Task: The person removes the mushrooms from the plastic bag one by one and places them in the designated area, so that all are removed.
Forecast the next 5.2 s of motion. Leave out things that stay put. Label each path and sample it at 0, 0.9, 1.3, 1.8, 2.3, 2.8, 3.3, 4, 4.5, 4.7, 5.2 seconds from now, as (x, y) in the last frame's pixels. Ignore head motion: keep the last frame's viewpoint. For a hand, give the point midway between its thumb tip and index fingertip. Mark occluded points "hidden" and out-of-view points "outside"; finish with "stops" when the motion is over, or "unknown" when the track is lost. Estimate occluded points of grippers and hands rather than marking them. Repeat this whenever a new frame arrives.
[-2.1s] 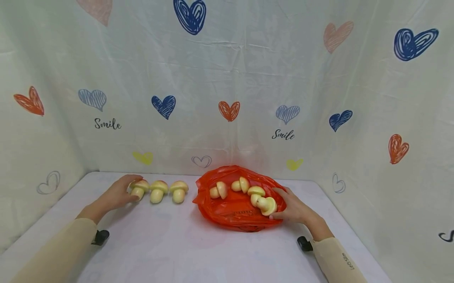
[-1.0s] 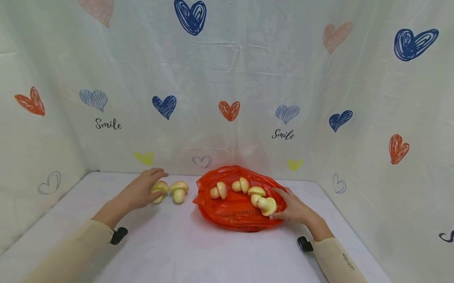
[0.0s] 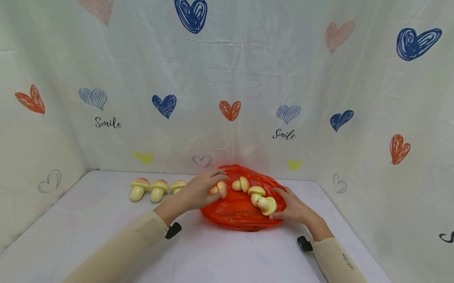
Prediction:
left hand: (224, 190) (258, 201) (264, 204) (266, 206) (266, 207) (265, 207) (256, 209) stops

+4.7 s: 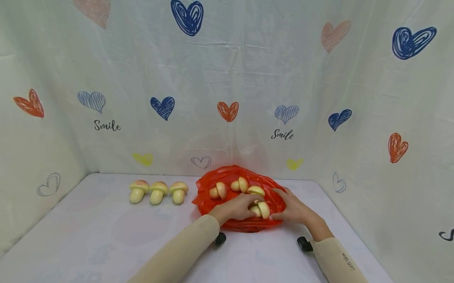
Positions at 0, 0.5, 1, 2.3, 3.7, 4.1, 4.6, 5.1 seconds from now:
cream toy mushroom with pink-topped cap: (262, 210) (260, 209) (258, 204) (222, 199) (144, 185) (128, 180) (116, 182) (118, 186)
left hand: (259, 211) (259, 209) (257, 205) (218, 199) (138, 186) (121, 181) (110, 183) (111, 187)

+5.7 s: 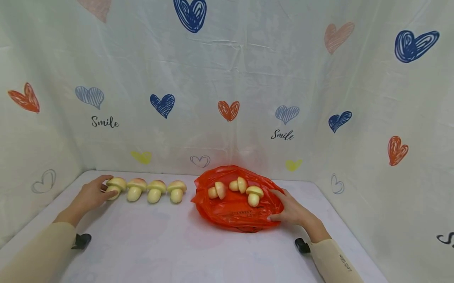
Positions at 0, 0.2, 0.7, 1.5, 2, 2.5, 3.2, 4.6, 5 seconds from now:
left hand: (108, 187) (108, 186) (109, 185) (105, 186) (106, 184) (135, 180) (177, 182) (224, 190) (225, 192)

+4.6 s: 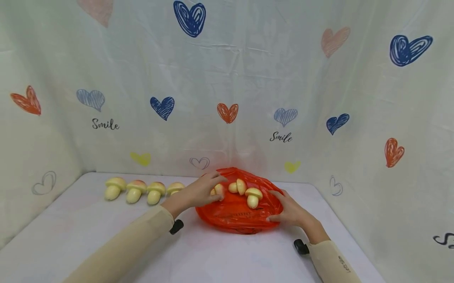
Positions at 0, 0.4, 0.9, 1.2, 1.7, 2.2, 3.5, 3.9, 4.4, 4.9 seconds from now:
cream toy mushroom with pink-topped cap: (219, 191) (219, 191) (219, 192) (221, 193) (222, 195) (225, 197) (228, 196) (228, 194) (228, 196) (223, 200)
left hand: (223, 192) (224, 193) (221, 195) (220, 196) (222, 198) (225, 199) (227, 198) (227, 196) (227, 197) (223, 201)

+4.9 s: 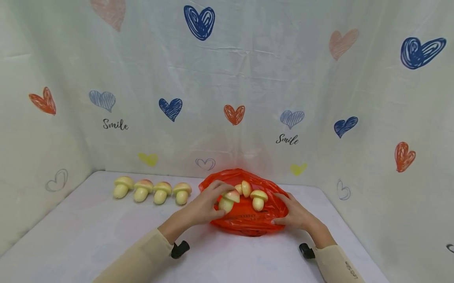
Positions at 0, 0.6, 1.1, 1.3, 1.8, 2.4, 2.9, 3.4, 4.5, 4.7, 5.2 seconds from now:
cream toy mushroom with pink-topped cap: (229, 200) (209, 199) (188, 199) (179, 198) (171, 202) (169, 206) stops
left hand: (228, 202) (207, 201) (185, 201) (176, 200) (166, 204) (165, 207) (166, 209) (166, 209) (163, 207) (166, 206) (185, 207)

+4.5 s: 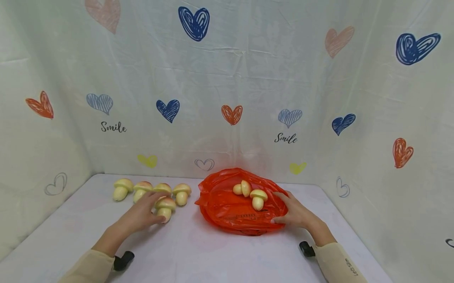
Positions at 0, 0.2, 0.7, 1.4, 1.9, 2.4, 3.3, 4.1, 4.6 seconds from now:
left hand: (162, 209) (165, 208) (183, 208) (231, 213) (248, 206) (257, 200) (261, 198) (262, 202) (264, 202)

